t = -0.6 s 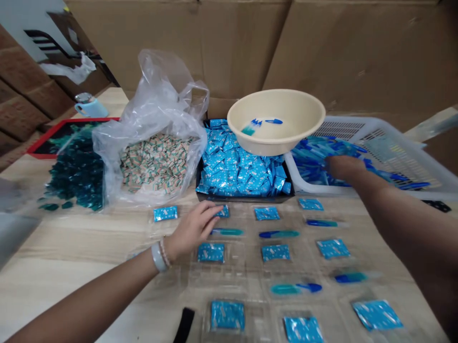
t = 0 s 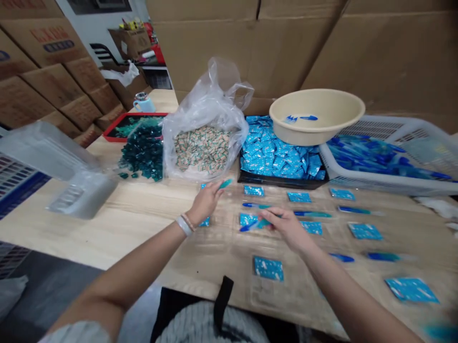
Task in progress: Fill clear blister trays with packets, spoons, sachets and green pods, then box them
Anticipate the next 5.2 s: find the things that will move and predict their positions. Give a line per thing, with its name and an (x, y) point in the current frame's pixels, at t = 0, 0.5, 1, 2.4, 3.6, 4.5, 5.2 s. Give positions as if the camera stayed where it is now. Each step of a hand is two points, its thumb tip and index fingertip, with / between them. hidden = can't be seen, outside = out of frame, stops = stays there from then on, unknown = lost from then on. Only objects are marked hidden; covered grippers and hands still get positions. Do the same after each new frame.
blue and teal plastic spoon: (222, 186) (219, 198) (223, 204) (219, 206) stops
blue and teal plastic spoon: (255, 226) (211, 242) (202, 238) stops
blue and teal plastic spoon: hidden hidden hidden hidden (274, 251) (261, 248) hidden
left hand: (227, 190)/(231, 182) (211, 205)/(220, 195) (221, 220)/(230, 208) (282, 220)/(291, 198) (262, 272)/(269, 254) (236, 250)/(237, 217) (175, 156)/(179, 154)
right hand: (256, 213)/(256, 217) (212, 241)/(208, 244) (228, 239)/(219, 228) (366, 144)/(370, 154) (286, 317)/(282, 293) (259, 229)/(259, 210) (203, 159)/(200, 162)

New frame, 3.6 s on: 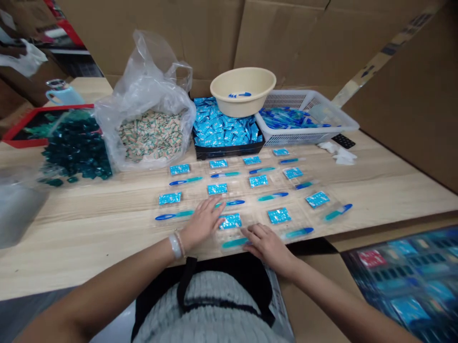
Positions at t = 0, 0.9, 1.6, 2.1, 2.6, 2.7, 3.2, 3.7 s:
blue and teal plastic spoon: (230, 203) (220, 204) hidden hidden hidden hidden hidden hidden
left hand: (224, 222)/(228, 207) (201, 214)/(197, 187) (121, 148)/(126, 146) (126, 161)/(131, 163) (132, 163)/(133, 164) (134, 163)/(134, 164) (142, 162)/(141, 164) (145, 164)/(148, 163)
right hand: (247, 246)/(242, 231) (218, 192)/(215, 177) (154, 146)/(152, 149) (138, 156)/(138, 159) (141, 159)/(138, 161) (142, 159)/(139, 161) (149, 153)/(145, 155) (159, 153)/(154, 155)

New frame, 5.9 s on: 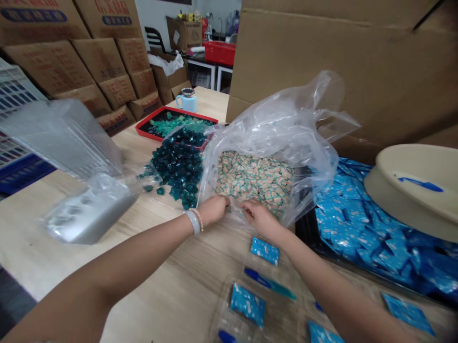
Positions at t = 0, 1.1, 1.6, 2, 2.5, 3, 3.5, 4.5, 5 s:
left hand: (225, 209)/(228, 210) (228, 205)/(230, 205) (216, 193)/(220, 194) (226, 196)/(230, 200) (225, 197)/(226, 199) (225, 194)/(230, 195) (223, 203)/(229, 204) (231, 206)/(233, 208) (234, 209)/(239, 207)
right hand: (243, 212)/(236, 212) (252, 214)/(246, 213) (249, 206)/(240, 205) (253, 209)/(244, 203) (253, 209)/(248, 209) (248, 209)/(241, 208) (253, 215)/(247, 213) (249, 215)/(242, 210) (246, 215)/(241, 208)

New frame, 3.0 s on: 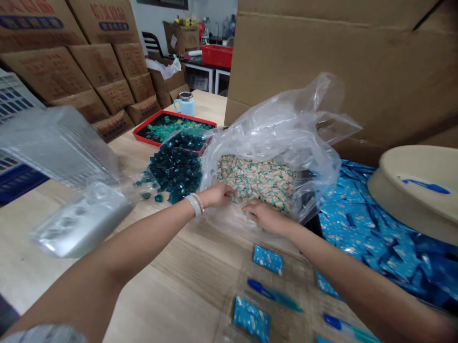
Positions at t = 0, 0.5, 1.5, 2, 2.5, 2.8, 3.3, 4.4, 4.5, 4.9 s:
small beige and green sachet: hidden hidden hidden (233, 212) (236, 214) (309, 272) (312, 266) (310, 267) (312, 269) (320, 277)
small beige and green sachet: hidden hidden hidden (247, 217) (285, 220) (341, 286) (323, 282) (350, 292) (355, 298) outside
left hand: (226, 200)/(230, 201) (224, 209)/(230, 211) (232, 213)/(234, 215) (235, 216)/(240, 214) (239, 220)/(244, 217) (305, 273)/(307, 270) (309, 271)/(311, 269) (311, 272)/(310, 270) unknown
right hand: (249, 215)/(242, 215) (255, 222)/(249, 219) (250, 222)/(243, 217) (247, 222)/(242, 214) (282, 225)/(276, 218) (343, 290)/(331, 280) (329, 291)/(314, 279) (348, 297)/(350, 292) (357, 309)/(358, 303) outside

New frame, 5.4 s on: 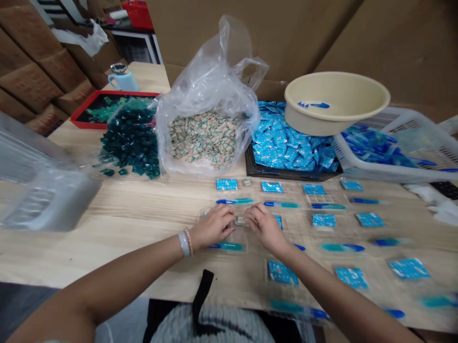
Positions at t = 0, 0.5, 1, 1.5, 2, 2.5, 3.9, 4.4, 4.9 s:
left hand: (236, 229)/(237, 224) (237, 226)/(240, 221) (236, 228)/(238, 224) (234, 229)/(237, 224) (236, 230)/(241, 227) (235, 231)/(242, 225) (191, 163)/(196, 163) stops
right hand: (246, 219)/(242, 219) (245, 222)/(242, 223) (250, 221)/(247, 221) (244, 222)/(241, 224) (246, 223)/(243, 222) (246, 184)/(244, 187) (199, 165)/(195, 165) (197, 164)/(191, 163) (198, 159)/(194, 159)

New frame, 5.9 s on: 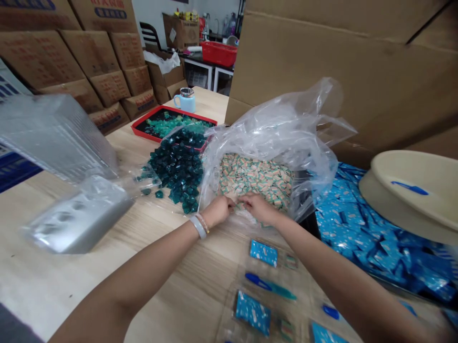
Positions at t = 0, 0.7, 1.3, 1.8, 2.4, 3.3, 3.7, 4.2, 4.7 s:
left hand: (233, 210)/(237, 210) (232, 209)/(236, 212) (232, 208)/(237, 210) (238, 207)/(240, 208) (233, 205)/(239, 207) (233, 208)/(236, 211) (227, 190)/(232, 190) (229, 194)/(235, 195) (229, 207)/(234, 208)
right hand: (245, 205)/(237, 204) (242, 206)/(236, 209) (242, 210)/(236, 208) (249, 200)/(251, 200) (265, 215)/(261, 214) unknown

